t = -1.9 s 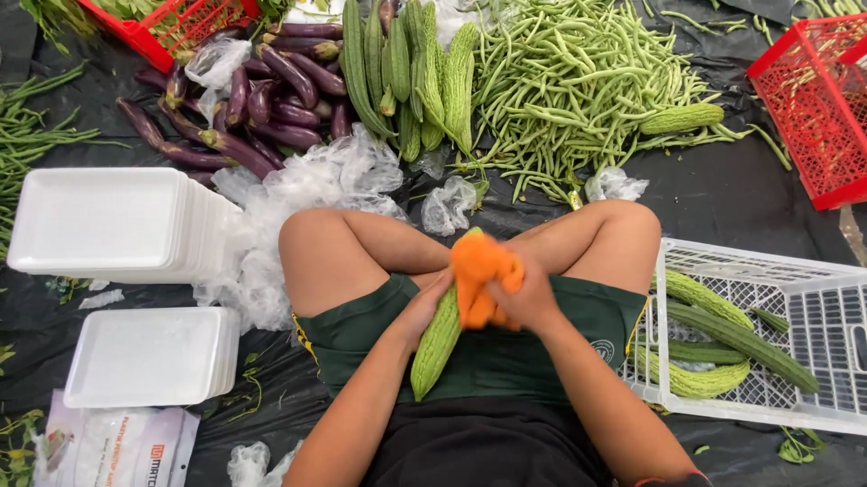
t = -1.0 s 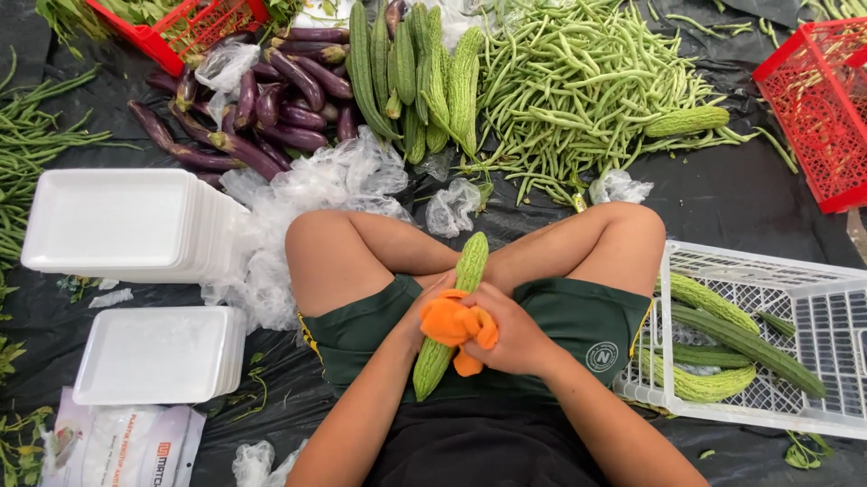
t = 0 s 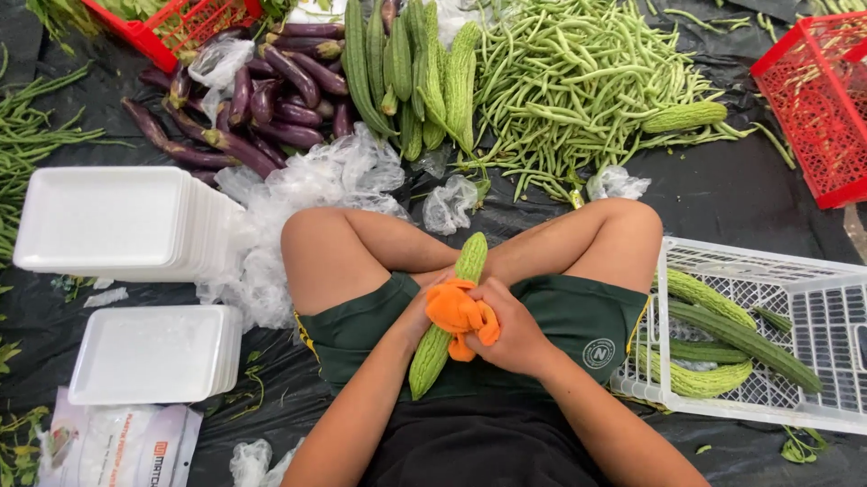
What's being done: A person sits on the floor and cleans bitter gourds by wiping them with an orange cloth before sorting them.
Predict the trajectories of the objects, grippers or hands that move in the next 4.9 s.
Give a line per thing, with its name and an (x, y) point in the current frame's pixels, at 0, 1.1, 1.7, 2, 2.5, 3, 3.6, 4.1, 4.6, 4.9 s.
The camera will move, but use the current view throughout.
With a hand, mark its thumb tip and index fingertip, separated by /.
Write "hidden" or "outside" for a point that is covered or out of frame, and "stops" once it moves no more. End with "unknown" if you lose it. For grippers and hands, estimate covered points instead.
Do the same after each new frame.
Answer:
orange cloth: (459, 315) (491, 271) (472, 292) (460, 285) (478, 285) (476, 293) (497, 257) (449, 345) (496, 265) (447, 362)
light green bitter gourd: (444, 325) (445, 325) (440, 330) (439, 328) (440, 329) (437, 324) (443, 325) (439, 297) (439, 320) (434, 294)
left hand: (460, 276)/(462, 269) (460, 271)/(460, 262) (451, 275)/(452, 271) (444, 273)/(460, 268) (437, 271)/(466, 273) (445, 267)/(460, 264) (448, 276)/(469, 290) (431, 265)/(448, 277) (447, 272)/(450, 269) (416, 262)/(444, 273)
right hand: (466, 336)/(461, 301) (491, 273)/(497, 250) (480, 308)/(492, 286) (469, 299)/(473, 289) (484, 288)/(483, 258) (482, 300)/(481, 280) (499, 257)/(506, 235) (459, 359)/(449, 330) (495, 259)/(505, 240) (460, 371)/(457, 347)

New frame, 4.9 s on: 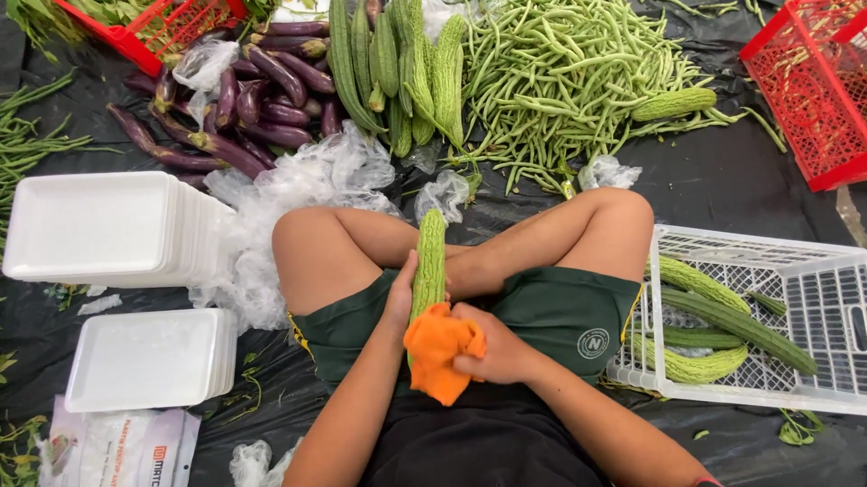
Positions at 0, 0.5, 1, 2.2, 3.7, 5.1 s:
orange cloth: (442, 352) (508, 243) (451, 339) (490, 283) (492, 271) (446, 345)
light green bitter gourd: (428, 284) (436, 303) (424, 296) (440, 300) (437, 298) (415, 281)
left hand: (408, 253)/(437, 263) (422, 259)/(454, 273) (417, 257)/(433, 258) (442, 264)/(451, 254) (440, 270)/(445, 252) (397, 257)/(426, 256)
right hand: (455, 360)/(451, 336) (522, 238)/(522, 222) (462, 343)/(458, 322) (498, 280)/(488, 260) (476, 293)/(473, 276) (461, 364)/(427, 323)

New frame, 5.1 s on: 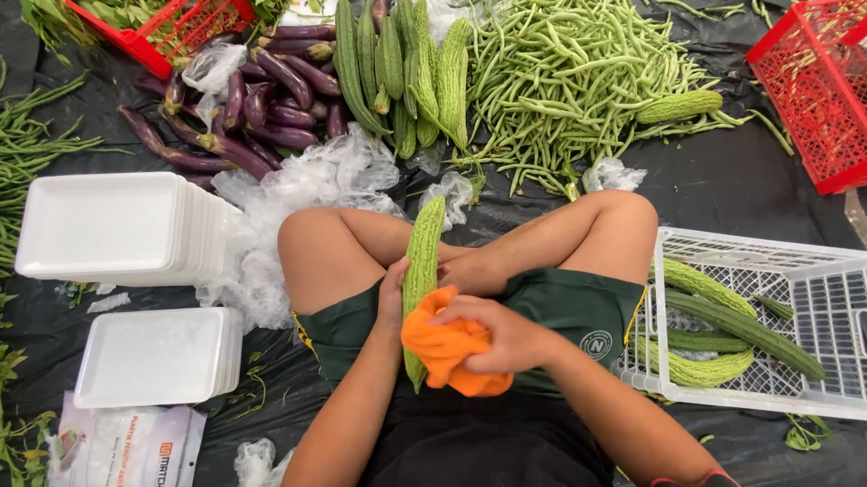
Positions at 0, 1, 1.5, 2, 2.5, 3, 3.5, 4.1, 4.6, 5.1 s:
orange cloth: (451, 345) (435, 288) (430, 312) (443, 327) (432, 320) (452, 271) (481, 245) (431, 351) (451, 300) (436, 324)
light green bitter gourd: (420, 281) (434, 301) (433, 250) (435, 265) (430, 275) (434, 303) (443, 310) (437, 283) (431, 310) (429, 276)
left hand: (403, 257)/(431, 256) (422, 260)/(421, 244) (413, 259)/(440, 262) (432, 265)/(430, 255) (428, 261)/(436, 263) (432, 261)/(450, 270) (445, 266)/(448, 252) (440, 258)/(431, 257) (425, 263)/(447, 260) (423, 252)/(427, 255)
right hand: (466, 364)/(432, 323) (441, 299)/(443, 259) (413, 368)/(435, 332) (457, 336)/(432, 299) (427, 349)/(424, 302) (444, 290)/(448, 265) (479, 247)/(487, 229) (438, 364)/(432, 331) (451, 331)/(453, 286) (438, 348)/(435, 315)

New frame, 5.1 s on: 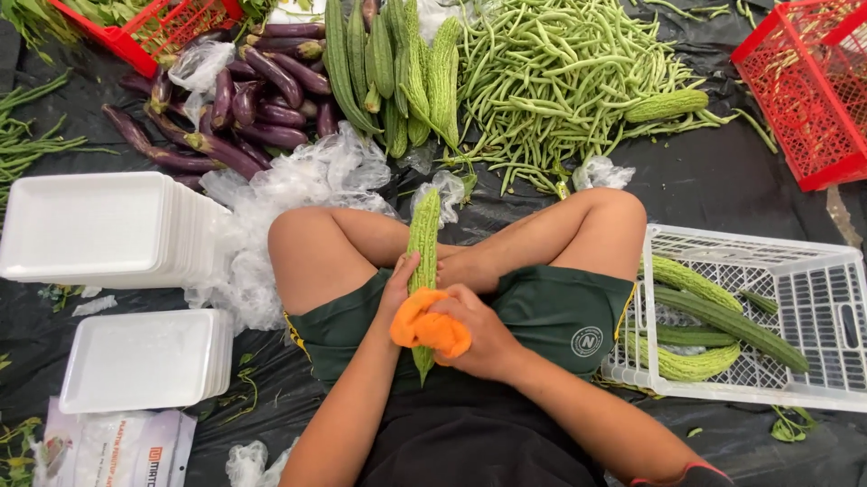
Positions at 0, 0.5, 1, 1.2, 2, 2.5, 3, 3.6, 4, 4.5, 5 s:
orange cloth: (429, 325) (465, 275) (487, 253) (465, 271) (459, 301) (469, 272) (449, 343) (449, 294) (476, 287) (549, 277) (515, 269)
light green bitter gourd: (423, 277) (432, 299) (436, 301) (433, 299) (426, 293) (436, 295) (429, 288) (425, 298) (394, 286) (532, 244) (763, 284)
left hand: (416, 253)/(421, 256) (426, 260)/(438, 258) (441, 271)/(448, 263) (433, 266)/(434, 258) (421, 262)/(429, 259) (431, 262)/(432, 257) (419, 266)/(419, 261) (415, 263)/(423, 257) (370, 249)/(405, 256) (497, 221)/(512, 208) (509, 308)/(503, 255)
right hand: (432, 348)/(429, 315) (462, 291)/(467, 259) (483, 262)/(494, 229) (465, 287)/(472, 258) (445, 317)/(458, 278) (466, 286)/(474, 240) (461, 365)/(453, 346) (438, 312)/(437, 294) (466, 321)/(487, 252) (516, 284)/(541, 227) (815, 268)/(751, 264)

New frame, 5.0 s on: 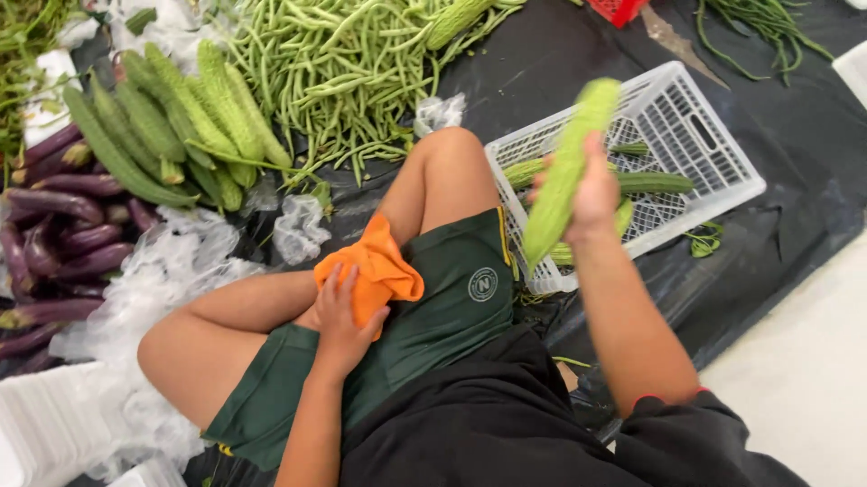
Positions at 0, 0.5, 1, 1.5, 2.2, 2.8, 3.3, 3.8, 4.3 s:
orange cloth: (371, 272) (369, 271) (371, 274) (366, 280) (362, 284) (346, 324) (367, 213) (356, 250) (361, 244)
light green bitter gourd: (568, 170) (609, 224) (600, 228) stops
left hand: (390, 308)/(358, 263) (385, 301)/(352, 264) (383, 304)/(352, 267) (380, 304)/(349, 269) (336, 301)/(326, 283) (340, 309)/(354, 303) (103, 175)/(105, 170) (151, 183)/(117, 196) (156, 202)/(151, 211)
right hand: (600, 133)/(558, 154) (594, 207)/(623, 202) (557, 225)/(583, 192) (542, 221)/(535, 205) (509, 219)/(503, 213) (359, 324)/(339, 295) (377, 225)/(364, 196) (375, 245)/(368, 233) (381, 240)/(377, 228)

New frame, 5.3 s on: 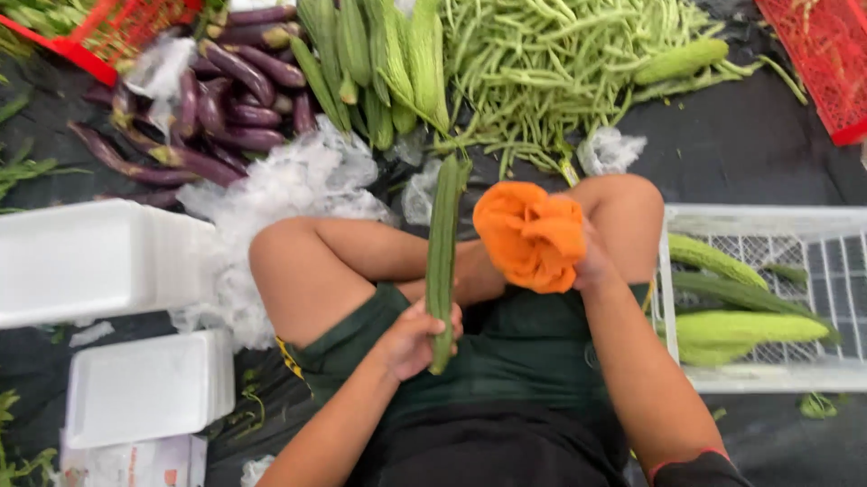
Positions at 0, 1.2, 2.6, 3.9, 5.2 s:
orange cloth: (530, 237) (484, 300) (473, 327) (516, 270) (459, 317)
long dark green ridged gourd: (442, 261) (453, 293) (455, 280) (462, 303) (465, 288)
left hand: (445, 325)/(449, 294) (429, 347)/(451, 309) (430, 336)/(440, 278) (430, 308)/(452, 288) (425, 298)/(450, 301)
right hand: (538, 240)/(535, 215) (500, 326)/(487, 307) (497, 339)/(467, 318) (526, 295)/(516, 268) (476, 342)/(465, 306)

